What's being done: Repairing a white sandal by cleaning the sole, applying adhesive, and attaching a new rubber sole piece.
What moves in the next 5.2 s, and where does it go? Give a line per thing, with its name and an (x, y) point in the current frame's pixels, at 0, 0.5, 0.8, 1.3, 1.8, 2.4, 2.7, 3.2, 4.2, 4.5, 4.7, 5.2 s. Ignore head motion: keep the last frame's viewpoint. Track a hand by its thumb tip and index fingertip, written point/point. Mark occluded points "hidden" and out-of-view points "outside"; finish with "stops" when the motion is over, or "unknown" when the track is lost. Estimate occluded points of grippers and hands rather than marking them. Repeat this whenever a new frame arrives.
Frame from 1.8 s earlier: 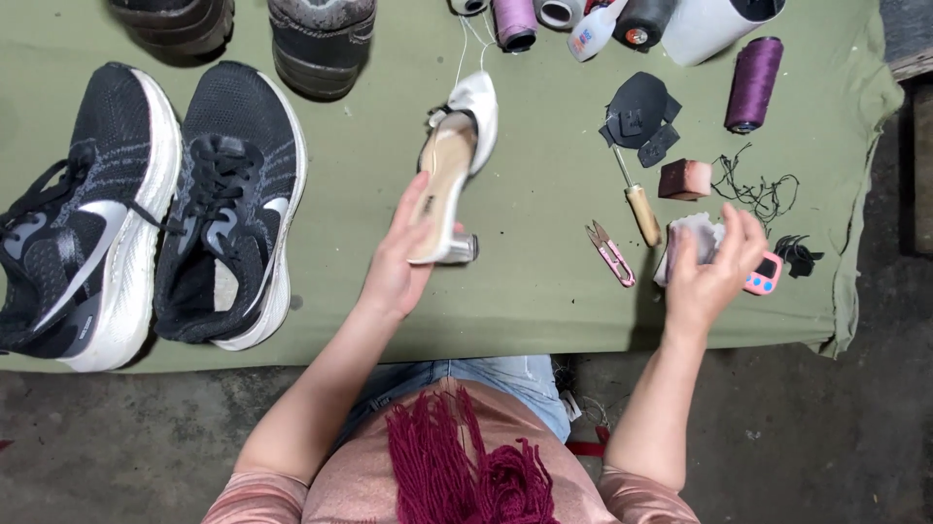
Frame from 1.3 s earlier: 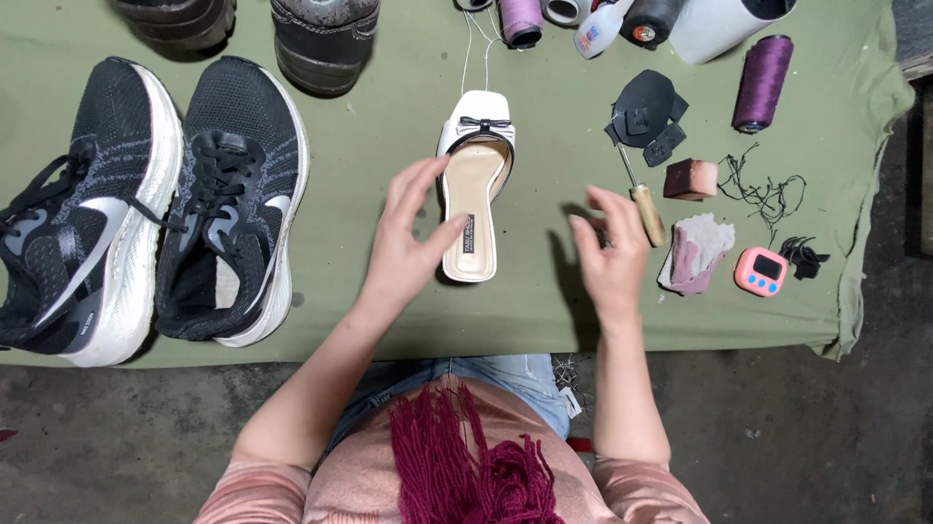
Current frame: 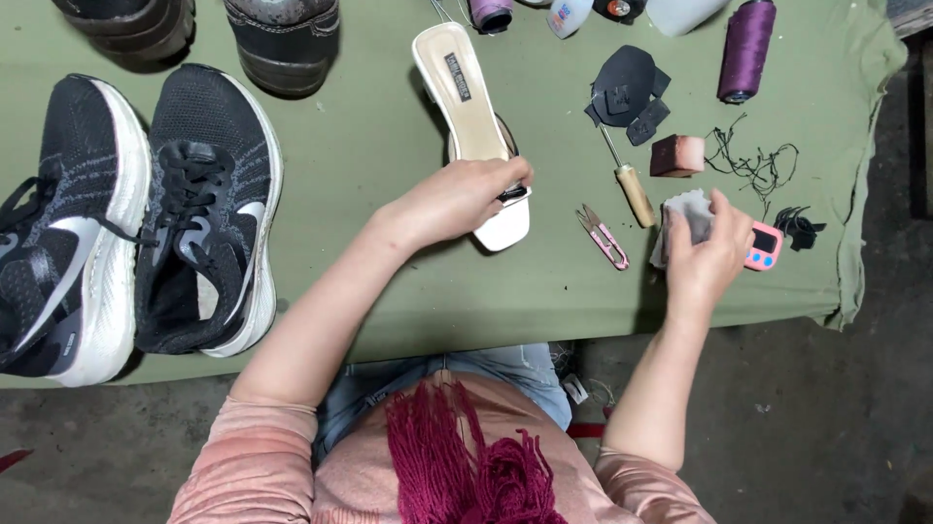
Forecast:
white heeled sandal: (475, 134) (472, 137) (475, 137) (477, 136) (476, 143) (474, 140) (473, 138) (443, 151) stops
pink and grey cleaning cloth: (685, 227) (525, 250) (478, 254) (498, 243) (516, 254) (520, 264) (539, 303) (690, 248) (478, 207) (497, 229) (592, 241) (690, 249)
left hand: (491, 207)/(521, 180) (489, 203)/(500, 180) (494, 205)/(505, 182) (496, 205)/(507, 180) (494, 206)/(506, 183) (493, 209)/(504, 184) (492, 210)/(503, 181) (487, 220)/(447, 217) (487, 225)/(463, 217) (487, 224)/(461, 217) (484, 222)/(460, 219) (483, 217)/(460, 212)
right hand: (673, 215)/(712, 195) (569, 234)/(559, 225) (475, 258)/(489, 228) (507, 226)/(506, 208) (528, 235)/(526, 228) (525, 241)/(520, 230) (540, 267)/(530, 258) (736, 218)/(734, 205) (484, 208)/(478, 194) (506, 222)/(497, 211) (623, 208)/(617, 205) (718, 222)/(719, 208)

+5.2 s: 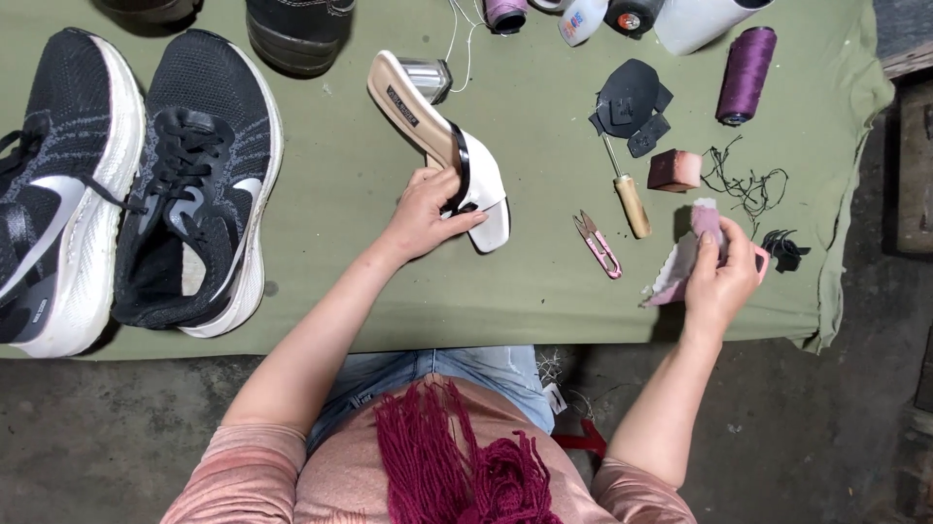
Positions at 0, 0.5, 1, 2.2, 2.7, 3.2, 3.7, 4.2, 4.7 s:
white heeled sandal: (445, 146) (440, 151) (444, 150) (540, 175) (492, 158) (492, 162) stops
pink and grey cleaning cloth: (685, 259) (527, 231) (533, 234) (688, 184) (468, 202) (475, 144) (474, 165) (534, 248) (485, 235)
left hand: (484, 213)/(460, 207) (467, 232)/(466, 206) (473, 224)/(465, 209) (471, 210)/(471, 209) (469, 236)/(470, 186) (493, 267)/(466, 187) (483, 261)/(469, 188) stops
right hand: (711, 235)/(713, 222) (543, 211)/(538, 199) (533, 235)/(529, 228) (751, 152)/(764, 136) (476, 221)/(473, 182) (456, 159)/(491, 136) (465, 180)/(472, 154) (562, 221)/(554, 215) (485, 233)/(483, 240)

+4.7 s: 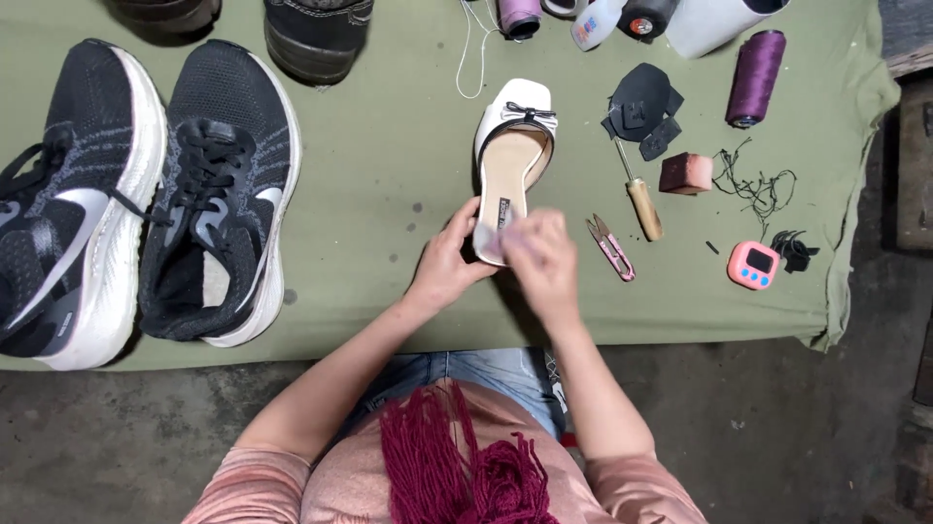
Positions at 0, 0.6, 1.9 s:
white heeled sandal: (509, 172) (497, 159) (461, 148)
pink and grey cleaning cloth: (504, 242) (557, 275) (691, 256)
left hand: (500, 269)/(482, 197) (491, 248)/(473, 200) (415, 219)/(420, 180)
right hand: (504, 239)/(502, 246) (567, 237)/(554, 256) (734, 216)/(728, 217)

